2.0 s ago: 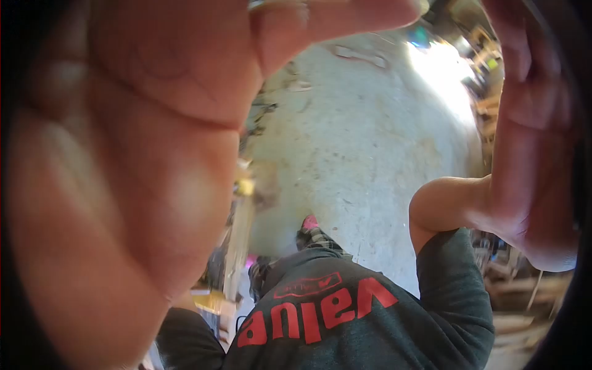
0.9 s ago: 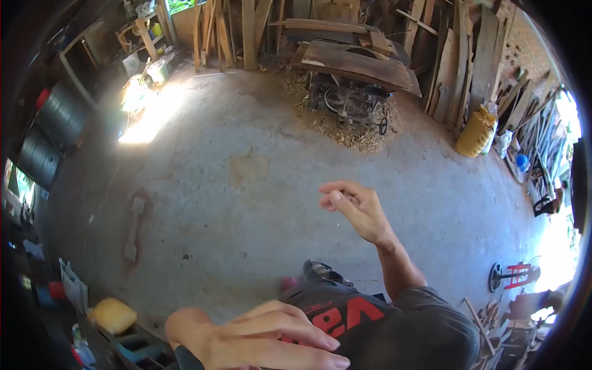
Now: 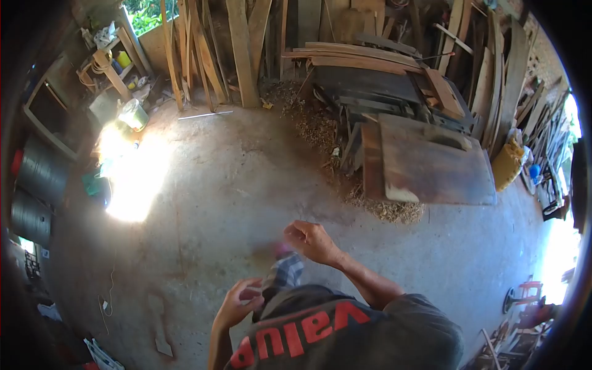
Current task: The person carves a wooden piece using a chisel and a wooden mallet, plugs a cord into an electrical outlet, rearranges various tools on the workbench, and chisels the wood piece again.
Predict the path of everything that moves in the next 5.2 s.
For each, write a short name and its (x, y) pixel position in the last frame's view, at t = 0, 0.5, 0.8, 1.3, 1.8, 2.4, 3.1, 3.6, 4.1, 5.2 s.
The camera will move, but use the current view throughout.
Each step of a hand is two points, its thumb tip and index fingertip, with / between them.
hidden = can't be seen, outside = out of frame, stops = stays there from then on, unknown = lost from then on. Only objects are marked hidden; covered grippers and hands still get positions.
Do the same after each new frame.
left hand: (262, 300)/(259, 282) (241, 101)/(245, 94) (228, 79)/(232, 77) (226, 43)/(227, 45) outside outside outside outside outside (265, 51)/(266, 54)
right hand: (287, 235)/(289, 232) (262, 109)/(264, 111) (246, 62)/(247, 63) (241, 29)/(243, 29) outside outside outside outside outside (254, 69)/(257, 74)

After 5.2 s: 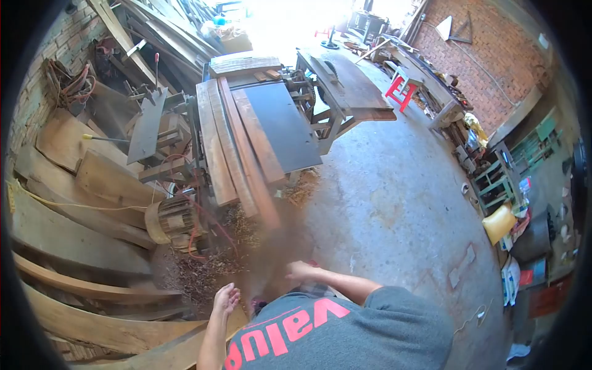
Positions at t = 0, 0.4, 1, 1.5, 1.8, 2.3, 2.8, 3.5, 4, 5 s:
left hand: (231, 284)/(232, 284) (341, 226)/(337, 228) (435, 55)/(442, 67) (456, 59)/(461, 66) (451, 55)/(454, 61) (463, 60)/(464, 66) (463, 66)/(464, 73) (443, 75)/(443, 75) (446, 82)/(445, 83) (453, 94)/(451, 96)
right hand: (287, 278)/(288, 273) (372, 236)/(373, 234) (494, 96)/(477, 89) (488, 84)/(481, 80) (486, 79)/(485, 77) (481, 70)/(480, 68) (473, 80)/(470, 77) (449, 85)/(449, 88) (455, 91)/(458, 92) (456, 91)/(458, 94)

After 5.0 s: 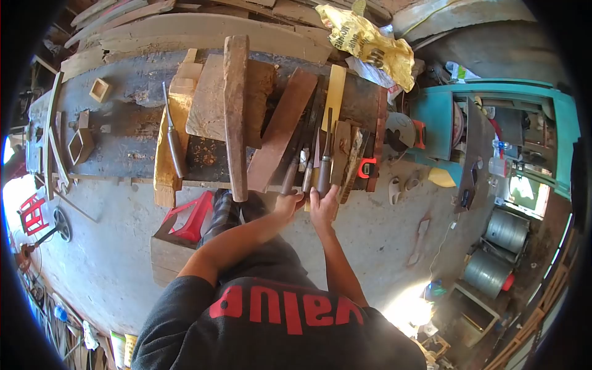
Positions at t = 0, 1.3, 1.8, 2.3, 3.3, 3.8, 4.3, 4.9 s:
narrow chisel with brown wooden handle: (326, 162) (226, 235) (128, 199) (112, 156) (144, 167) (149, 161) (137, 153) (145, 154)
slim chisel with dark wooden handle: (172, 137) (172, 137) (172, 137) (175, 136) (298, 145) (290, 155) stops
left hand: (302, 192)/(300, 189) (229, 234)/(236, 226) (145, 200)/(133, 191) (127, 161)/(119, 151) (164, 156)/(157, 157) (169, 154)/(162, 154) (160, 145)/(152, 146) (164, 145)/(158, 147)
right hand: (313, 188)/(328, 185) (277, 235)/(270, 227) (164, 156)/(176, 144) (160, 150)/(173, 145) (289, 164)/(308, 150) (299, 183)/(314, 178) (303, 187)/(317, 185) (287, 177)/(299, 177)

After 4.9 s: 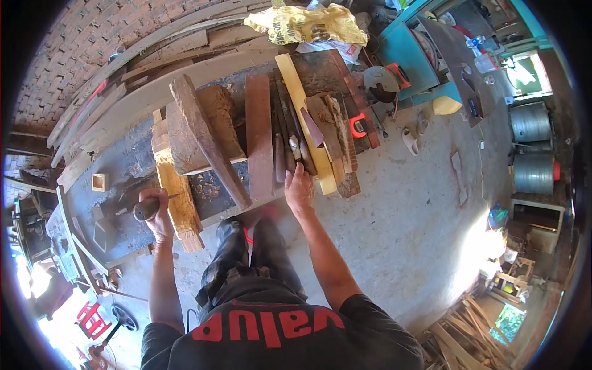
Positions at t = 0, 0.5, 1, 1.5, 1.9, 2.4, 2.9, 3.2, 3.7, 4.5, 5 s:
narrow chisel with brown wooden handle: (149, 206) (167, 224) (287, 281) (294, 170) (267, 216) hidden hidden hidden hidden hidden hidden
wide flat chisel with wooden handle: (290, 155) (294, 174) (335, 252) (339, 256) (274, 275) (191, 269) (174, 226) (169, 222) (169, 225) (179, 221) (183, 243)
wooden club mallet: (209, 141) (209, 141) (209, 141) (209, 141) (209, 141) (209, 141) (201, 127) (209, 196) (247, 248) (267, 270) (261, 251)
left hand: (162, 192)/(158, 196) (181, 208)/(173, 212) (286, 251)/(298, 253) (291, 159)/(306, 152) (283, 288)/(298, 292) (213, 272)/(198, 273) (190, 228)/(180, 228) (184, 223)/(173, 222) (180, 225)/(172, 224) (188, 215)/(180, 220) (194, 237)/(185, 243)
right hand: (287, 171)/(299, 166) (307, 180)/(296, 182) (342, 271)/(329, 262) (340, 273)/(334, 265) (294, 299)/(298, 289) (235, 269)/(243, 260) (209, 176)/(229, 156) (203, 243)/(213, 230) (221, 261)/(230, 252) (228, 257)/(232, 261) (240, 269)/(249, 267)

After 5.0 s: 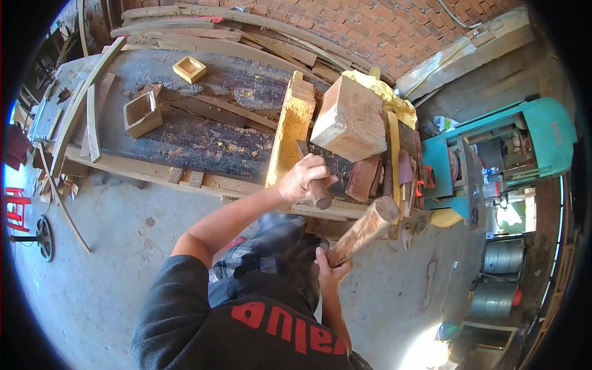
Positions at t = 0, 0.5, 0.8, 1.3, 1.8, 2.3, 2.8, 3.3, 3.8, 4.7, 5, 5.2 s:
wide flat chisel with wooden handle: (314, 178) (308, 170) (310, 167) (314, 165) (312, 146) (321, 151) (320, 178) (313, 170) (317, 167) (305, 180) (300, 172) (304, 172)
wooden club mallet: (361, 234) (354, 224) (336, 210) (365, 250) (330, 187) (362, 234) (366, 280) (339, 211) (359, 257) (357, 229) (322, 213) (368, 260)
left hand: (332, 180)/(322, 178) (328, 167)/(316, 166) (331, 164)/(318, 162) (332, 161)/(319, 161) (332, 143)/(320, 142) (336, 148)/(328, 147) (337, 179)/(328, 176) (330, 164)/(320, 166) (334, 163)/(324, 164) (322, 176)/(313, 178) (319, 172)/(308, 172) (321, 170)/(311, 169)
right hand: (319, 250)/(330, 251) (315, 244)/(327, 244) (312, 239)/(322, 237) (313, 240)/(328, 234) (307, 218)/(320, 213) (318, 246)/(336, 236) (317, 257)/(339, 244) (314, 234)/(331, 229) (305, 246)/(326, 235) (313, 262)/(326, 255) (304, 245)/(315, 240) (313, 250)/(321, 253)

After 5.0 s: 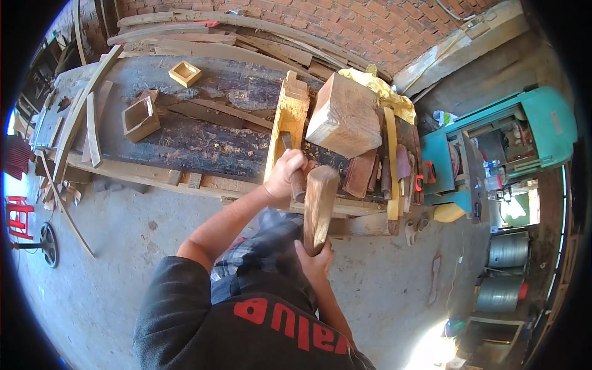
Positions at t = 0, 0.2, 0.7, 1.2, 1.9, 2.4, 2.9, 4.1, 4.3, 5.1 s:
wide flat chisel with wooden handle: (293, 169) (298, 168) (296, 149) (302, 153) (303, 151) (306, 109) (307, 181) (313, 179) (315, 185) (310, 191)
wooden club mallet: (318, 209) (366, 255) (318, 193) (354, 227) (332, 196) (342, 192) (362, 280) (330, 223) (369, 269) (368, 245)
left hand: (312, 168)/(301, 169) (315, 166)/(304, 165) (316, 152)/(304, 150) (320, 152)/(307, 149) (320, 150)/(307, 148) (322, 110)/(314, 113) (324, 182)/(313, 179) (331, 183)/(320, 179) (332, 184)/(320, 181) (326, 194)/(317, 189)
right hand: (301, 242)/(312, 236) (310, 246)/(318, 249) (300, 227)/(315, 221) (305, 223)/(319, 220) (303, 217)/(322, 212) (309, 229)/(326, 223) (307, 259)/(326, 252) (307, 254)/(322, 249) (313, 260)/(329, 255) (320, 264)/(337, 261)

